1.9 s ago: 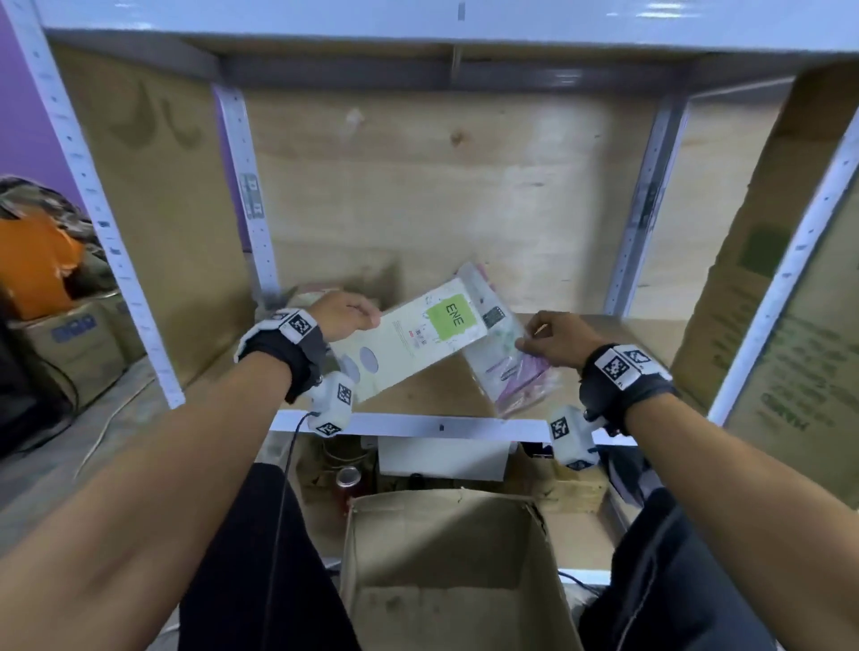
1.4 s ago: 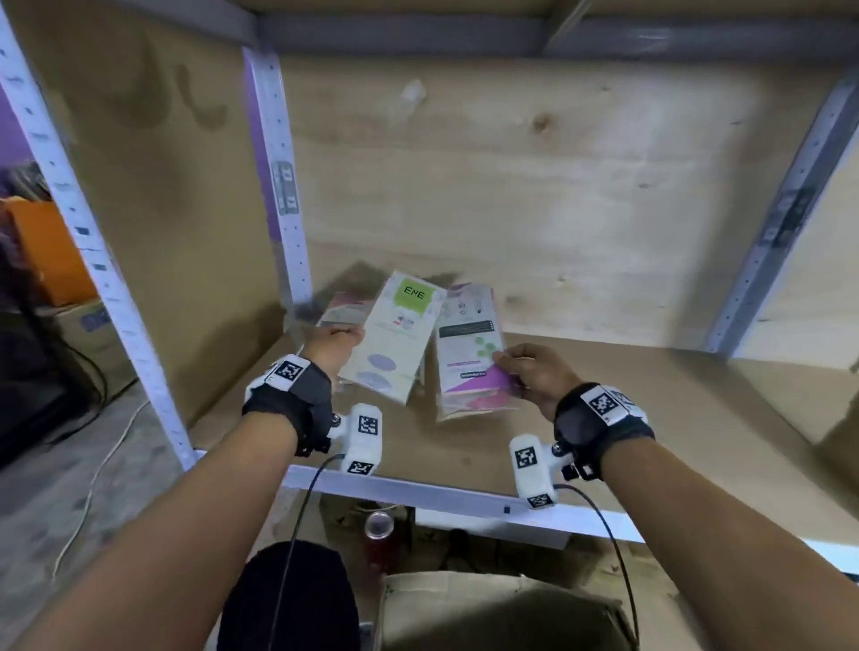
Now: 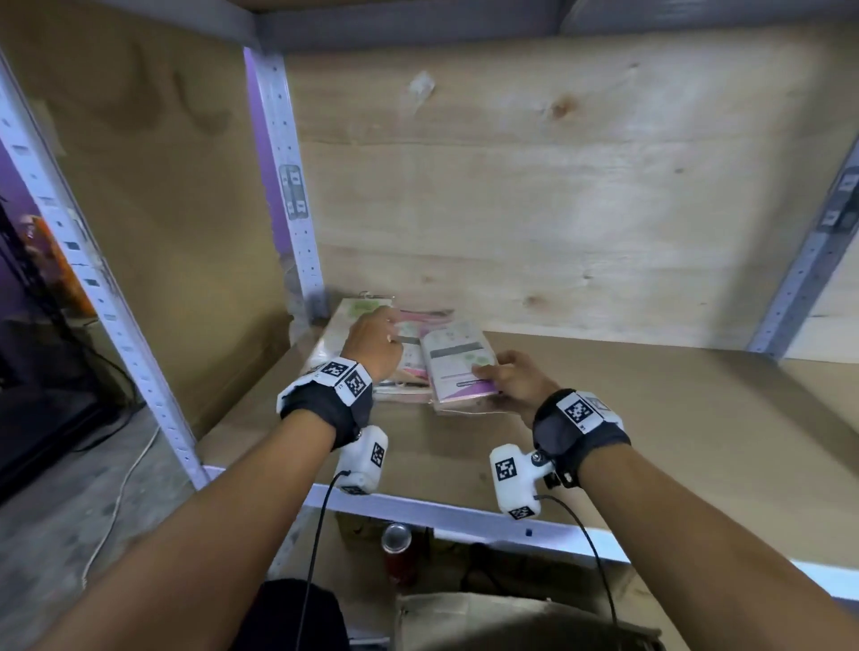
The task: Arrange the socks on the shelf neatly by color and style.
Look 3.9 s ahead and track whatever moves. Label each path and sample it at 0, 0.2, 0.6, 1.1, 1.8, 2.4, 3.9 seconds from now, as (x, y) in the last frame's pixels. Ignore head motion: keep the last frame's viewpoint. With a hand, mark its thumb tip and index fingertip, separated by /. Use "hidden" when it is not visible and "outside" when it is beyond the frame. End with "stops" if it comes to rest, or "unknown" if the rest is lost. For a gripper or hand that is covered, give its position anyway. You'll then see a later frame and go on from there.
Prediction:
purple-label beige stocking pack: (459, 362) (497, 370) (570, 325) (574, 371) (596, 380) (597, 390) (589, 393)
left hand: (394, 344)/(401, 322) (452, 378)/(471, 335) (551, 338)/(526, 343) (536, 323)/(525, 322) (518, 321)/(506, 354) (505, 326)/(509, 354) (566, 417)/(552, 404)
right hand: (471, 370)/(482, 366) (513, 373)/(511, 373) (650, 322)/(609, 337) (624, 382)/(614, 384) (660, 371)/(647, 383) (664, 380)/(650, 390) (609, 422)/(624, 408)

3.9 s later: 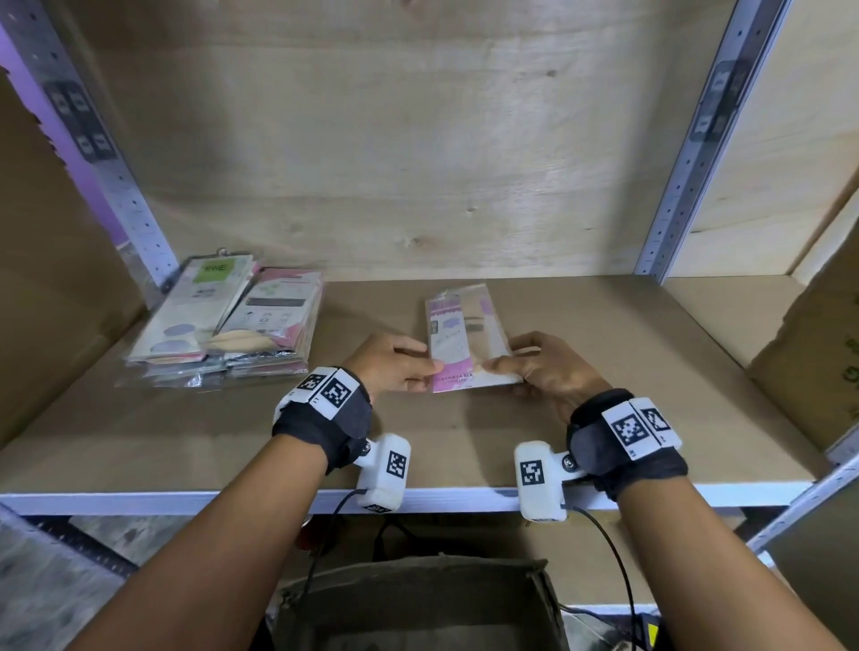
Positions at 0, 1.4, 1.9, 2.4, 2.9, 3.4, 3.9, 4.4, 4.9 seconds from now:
purple-label beige stocking pack: (467, 338) (615, 325) stops
pink-label beige stocking pack: (271, 310) (271, 310) (271, 310) (271, 310) (277, 313) (362, 292) (428, 335) (465, 369) (463, 369)
left hand: (440, 368)/(430, 354) (613, 342)/(606, 336) (556, 321)/(545, 316) (286, 280)/(293, 290) (229, 266)/(244, 282) (336, 258)/(346, 284) (406, 318)/(409, 317) (384, 303)/(388, 327) (372, 284)/(386, 312)
right hand: (483, 367)/(504, 348) (636, 336)/(649, 318) (629, 314)/(625, 304) (367, 314)/(370, 324) (288, 327)/(311, 335) (394, 310)/(397, 298) (479, 312)/(484, 320) (512, 359)/(505, 357) (518, 363)/(503, 357)

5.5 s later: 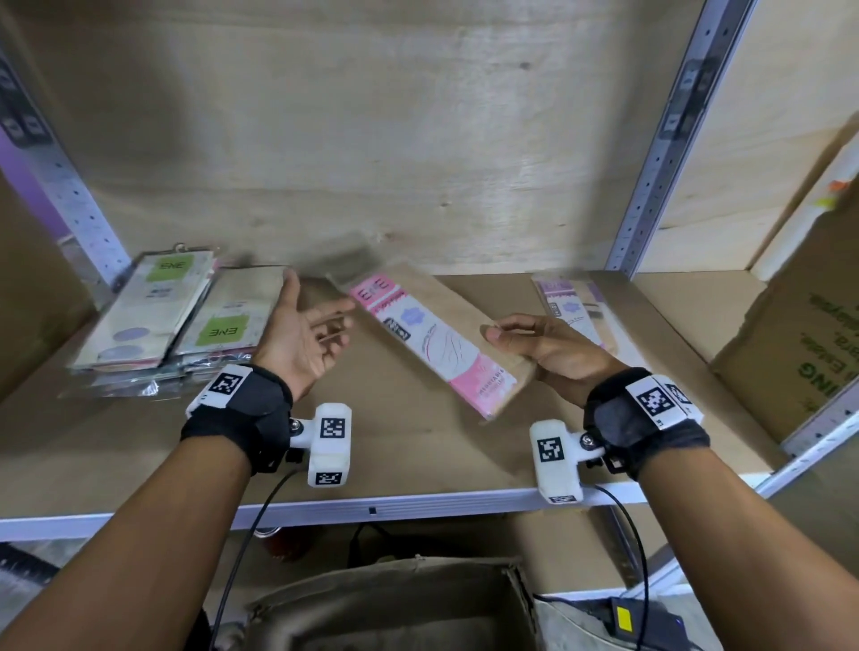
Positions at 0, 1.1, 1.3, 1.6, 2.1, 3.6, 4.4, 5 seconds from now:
pink-label beige stocking pack: (438, 336) (371, 302) (365, 292) (368, 298) (374, 299) (483, 314) (514, 323) (488, 313)
left hand: (296, 269)/(353, 307) (369, 304)/(373, 300) (382, 304)/(382, 296) (410, 332)/(390, 306) (413, 333)/(394, 303) (480, 356)/(462, 341) (511, 368)/(489, 346) (428, 308)/(418, 325)
right hand: (486, 334)/(480, 332) (458, 322)/(448, 320) (458, 316)/(441, 315) (452, 320)/(435, 317) (457, 338)/(458, 331) (514, 356)/(524, 351) (541, 357)/(554, 346) (492, 316)/(492, 315)

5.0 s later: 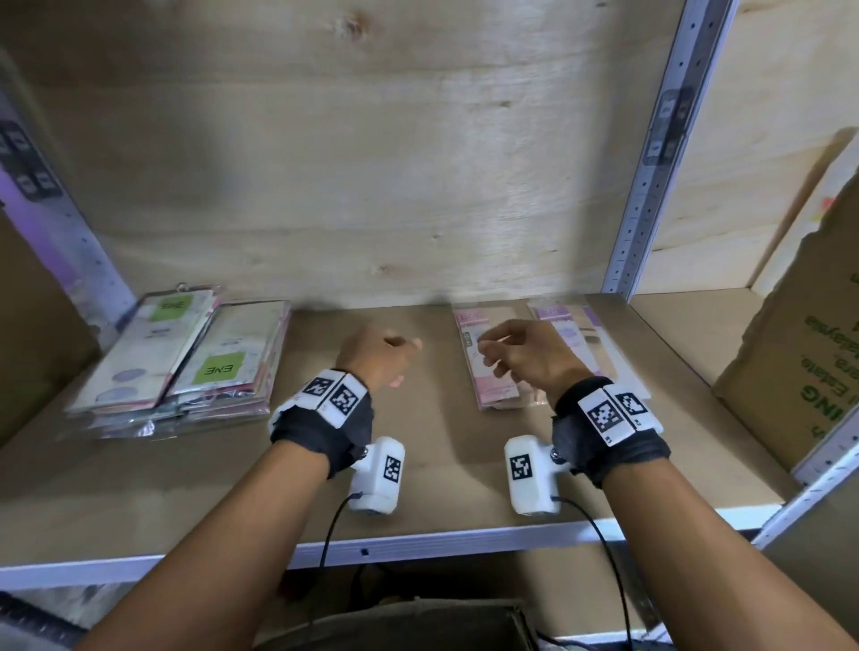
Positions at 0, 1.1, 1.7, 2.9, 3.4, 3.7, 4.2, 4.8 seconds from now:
pale green liner sock pack: (234, 348) (263, 350) (368, 339) (424, 410) (410, 361) (405, 359) (410, 376) (406, 363)
left hand: (419, 340)/(410, 357) (198, 365)/(219, 340) (347, 328)/(337, 340) (338, 325)/(332, 377) (391, 352)/(391, 379) (405, 403)/(392, 397) (389, 410)/(376, 396) (394, 384)/(382, 380)
right hand: (483, 346)/(483, 344) (280, 361)/(296, 351) (438, 273)/(421, 316) (442, 393)/(447, 396) (438, 356)/(440, 360) (444, 390)/(430, 370) (434, 394)/(450, 382) (428, 379)/(442, 362)

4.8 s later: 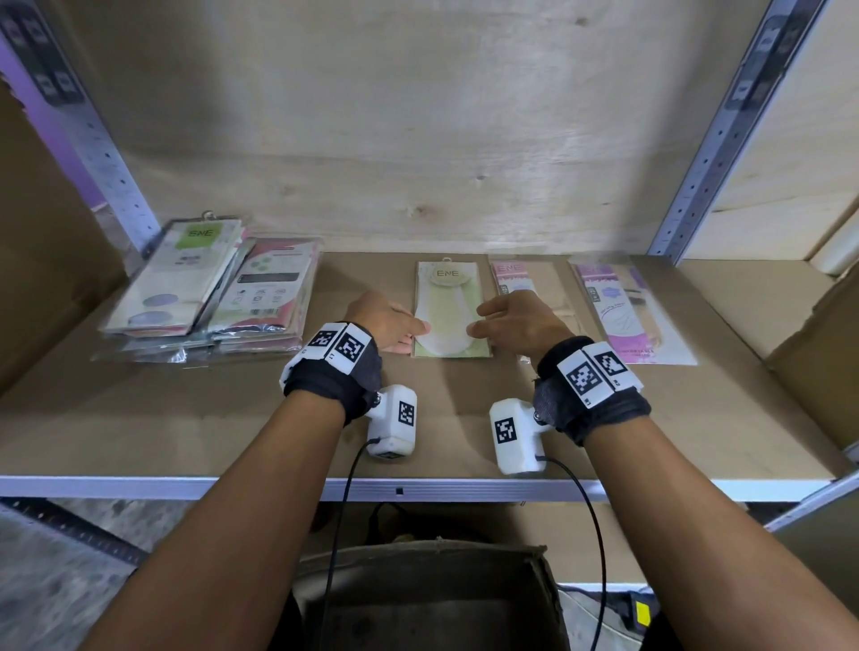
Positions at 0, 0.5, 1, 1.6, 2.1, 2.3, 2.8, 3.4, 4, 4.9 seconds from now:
pale green liner sock pack: (450, 309) (448, 290) stops
pink-label black stocking pack: (266, 286) (266, 286) (263, 287) (327, 281) (416, 303) (443, 323) (451, 334) (432, 328) (448, 300) (319, 303)
left hand: (431, 331)/(417, 326) (390, 293)/(382, 290) (221, 251)/(225, 256) (308, 249)/(312, 264) (391, 288)/(400, 281) (399, 285)/(403, 279) (352, 238)/(351, 290) (342, 241)/(357, 271) (348, 264)/(370, 296) (335, 327)/(314, 322)
right hand: (467, 328)/(480, 312) (465, 299)/(464, 291) (259, 292)/(298, 299) (370, 305)/(374, 288) (478, 293)/(488, 288) (501, 332)/(499, 328) (515, 325)/(514, 320) (501, 323)/(506, 324) (505, 318)/(508, 315) (371, 329)/(396, 328)

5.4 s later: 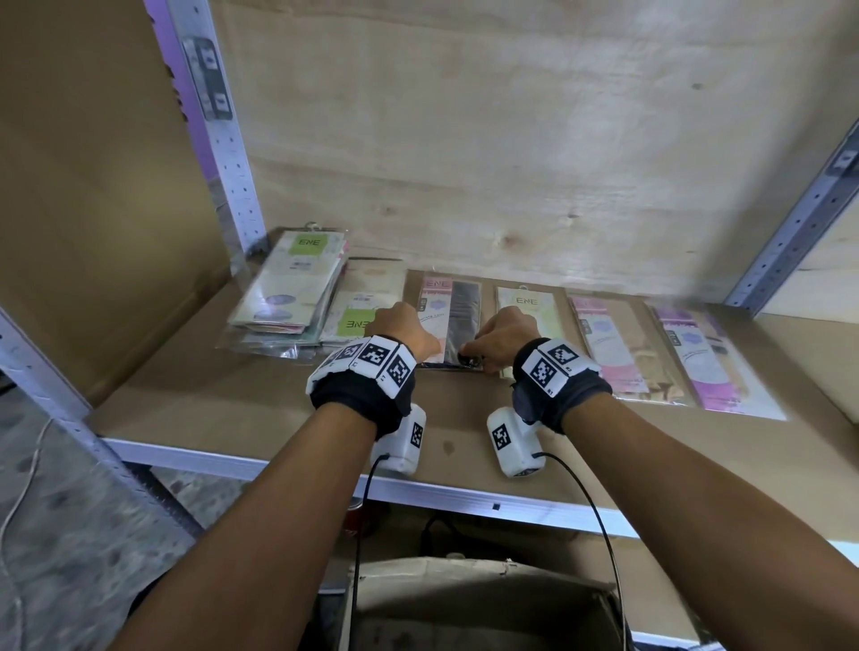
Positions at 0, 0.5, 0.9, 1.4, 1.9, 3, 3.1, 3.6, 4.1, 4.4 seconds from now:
green pack of beige liner socks: (365, 299) (365, 299) (364, 301) (399, 280) (485, 278) (547, 337) (551, 325) (545, 317) (535, 307) (537, 317)
left hand: (437, 342)/(411, 333) (369, 280)/(365, 286) (337, 286)/(342, 291) (378, 325)/(393, 286) (466, 209)/(472, 204) (488, 261)/(500, 304) (523, 293)/(519, 323) (524, 339)/(518, 338) (501, 341)/(499, 332) (504, 346)/(501, 339)
right hand: (460, 350)/(477, 347) (442, 309)/(448, 321) (365, 334)/(397, 327) (438, 291)/(445, 282) (527, 282)/(532, 282) (598, 347)/(582, 350) (593, 340)/(584, 343) (574, 332)/(586, 347) (559, 351)/(572, 345) (559, 358)/(577, 354)

